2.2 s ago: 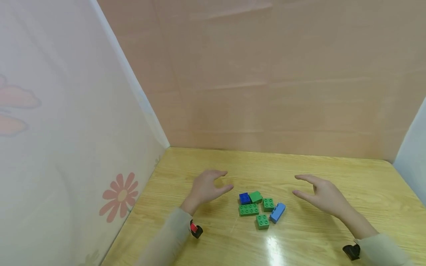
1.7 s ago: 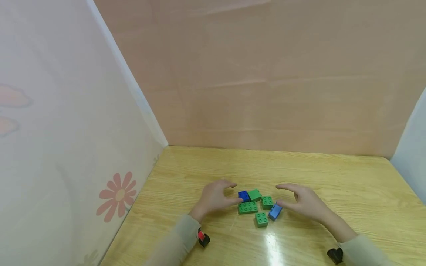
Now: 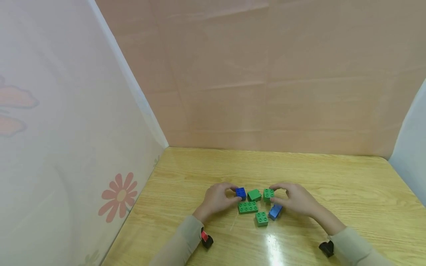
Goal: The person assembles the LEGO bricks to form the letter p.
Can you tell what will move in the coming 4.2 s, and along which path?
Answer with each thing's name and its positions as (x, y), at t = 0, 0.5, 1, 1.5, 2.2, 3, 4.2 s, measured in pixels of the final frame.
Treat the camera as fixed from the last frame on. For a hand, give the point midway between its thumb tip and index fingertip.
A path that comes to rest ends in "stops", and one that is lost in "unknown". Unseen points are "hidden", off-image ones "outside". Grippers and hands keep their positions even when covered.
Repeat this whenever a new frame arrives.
dark blue square brick: (241, 193) (240, 185) (245, 180) (253, 178) (257, 178) (257, 179) (258, 182)
green square brick: (269, 195) (274, 186) (278, 179) (277, 175) (270, 171) (265, 170) (258, 173)
left hand: (244, 196) (243, 187) (247, 182) (256, 180) (260, 180) stops
right hand: (274, 197) (280, 189) (283, 181) (282, 176) (276, 172) (270, 171) (263, 172)

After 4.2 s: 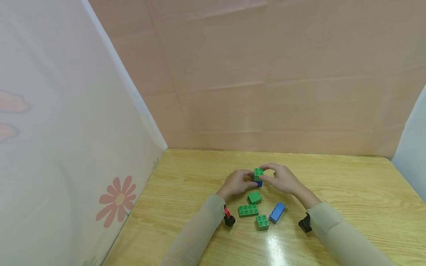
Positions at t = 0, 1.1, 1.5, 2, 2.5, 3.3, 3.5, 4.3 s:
right hand: (264, 174) (263, 174) (264, 174) (264, 174) (266, 173) (256, 202) (253, 208) (248, 212)

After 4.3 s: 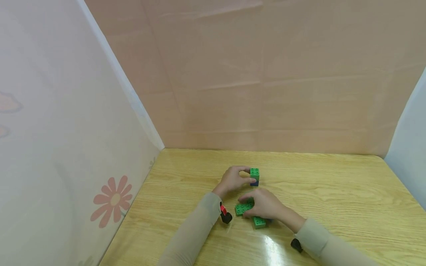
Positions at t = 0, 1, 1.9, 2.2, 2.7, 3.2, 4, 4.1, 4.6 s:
long green brick: (244, 209) (245, 205) (262, 178) (264, 171) (262, 169) stops
right hand: (244, 212) (245, 210) (263, 180) (266, 173) (264, 171) stops

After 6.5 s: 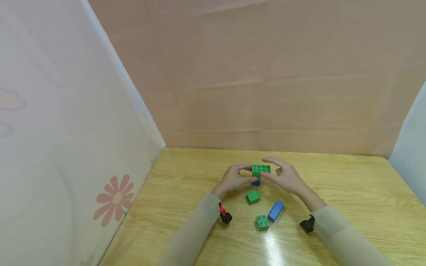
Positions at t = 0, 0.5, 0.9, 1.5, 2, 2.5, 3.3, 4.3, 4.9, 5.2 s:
green square brick: (262, 222) (262, 222) (262, 222) (262, 222) (262, 222) (265, 222) (266, 209) (263, 164) stops

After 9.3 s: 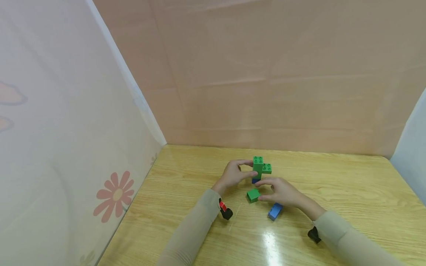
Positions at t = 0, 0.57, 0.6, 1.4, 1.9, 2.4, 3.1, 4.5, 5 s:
green square brick: (253, 195) (253, 195) (253, 195) (258, 192) (266, 186) (277, 172) (279, 166) (274, 163) (272, 162)
right hand: (260, 195) (259, 197) (259, 197) (263, 194) (272, 188) (283, 174) (286, 166) (278, 163) (275, 163)

